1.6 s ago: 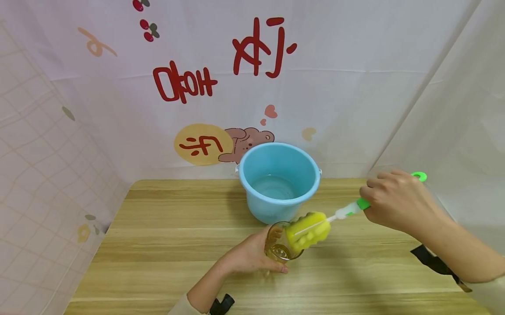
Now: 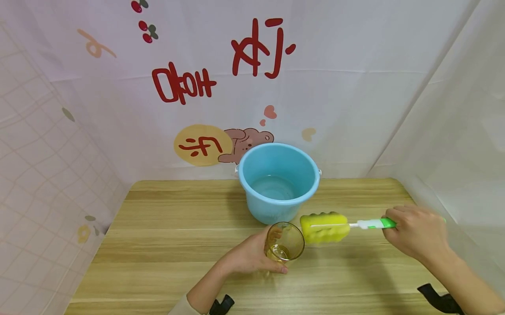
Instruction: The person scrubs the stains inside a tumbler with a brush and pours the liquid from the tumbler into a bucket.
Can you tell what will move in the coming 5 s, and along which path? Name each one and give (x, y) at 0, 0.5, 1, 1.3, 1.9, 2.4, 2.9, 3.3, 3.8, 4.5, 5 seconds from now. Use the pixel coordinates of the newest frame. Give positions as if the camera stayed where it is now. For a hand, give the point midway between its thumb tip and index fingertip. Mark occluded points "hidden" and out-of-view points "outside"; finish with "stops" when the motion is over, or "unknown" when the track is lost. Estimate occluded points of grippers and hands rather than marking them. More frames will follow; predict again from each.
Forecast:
yellow sponge brush with green handle: (366, 225) (375, 221) (379, 218) (379, 217) (369, 217) (366, 219) stops
right hand: (399, 227) (412, 232) (411, 233) (405, 234) (389, 232) (382, 231) (383, 233) (383, 233) (383, 231) (384, 231) (385, 223)

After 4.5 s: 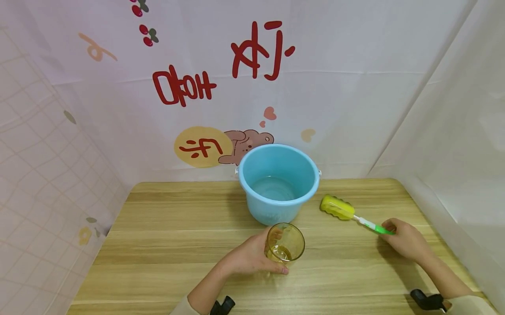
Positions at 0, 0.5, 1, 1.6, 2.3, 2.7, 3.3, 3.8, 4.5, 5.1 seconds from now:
right hand: (384, 232) (386, 224) (376, 213) (364, 205) (345, 202) (338, 198) (324, 192) (316, 189) stops

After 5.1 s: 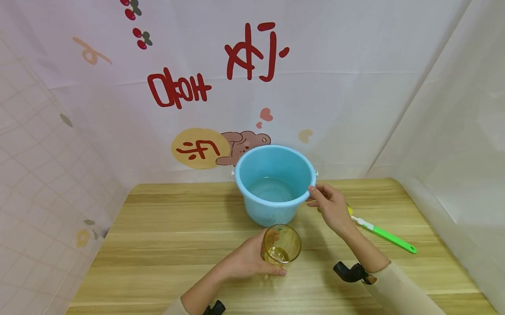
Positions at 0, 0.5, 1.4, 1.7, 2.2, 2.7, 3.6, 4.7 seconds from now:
amber glass tumbler: (280, 247) (279, 246) (264, 245) (259, 243) (247, 237) (235, 230) (217, 211) (221, 183)
left hand: (287, 252) (286, 252) (271, 250) (265, 249) (254, 241) (241, 234) (224, 212) (227, 185)

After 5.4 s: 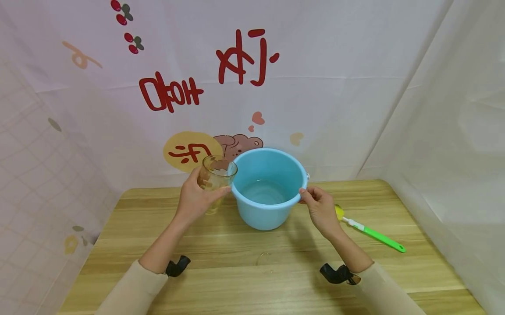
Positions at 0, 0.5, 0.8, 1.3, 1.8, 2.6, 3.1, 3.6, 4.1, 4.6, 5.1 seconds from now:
amber glass tumbler: (215, 181) (217, 178) (218, 177) (221, 174) (224, 172) (227, 171) (228, 170) stops
left hand: (222, 180) (223, 177) (224, 173) (227, 172) (229, 171) (233, 174) (234, 173) stops

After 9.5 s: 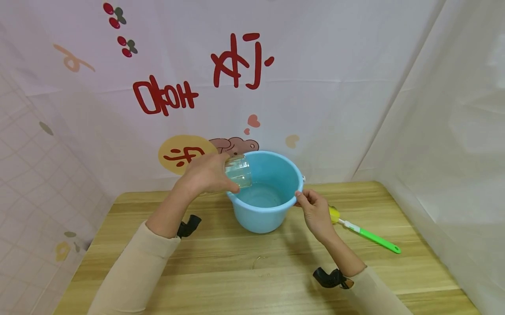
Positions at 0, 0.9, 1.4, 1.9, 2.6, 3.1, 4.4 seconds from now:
amber glass tumbler: (231, 173) (233, 173) (234, 174) (234, 173) (233, 173) (227, 174) (216, 177)
left hand: (236, 172) (235, 176) (236, 175) (236, 176) (236, 174) (232, 176) (221, 176)

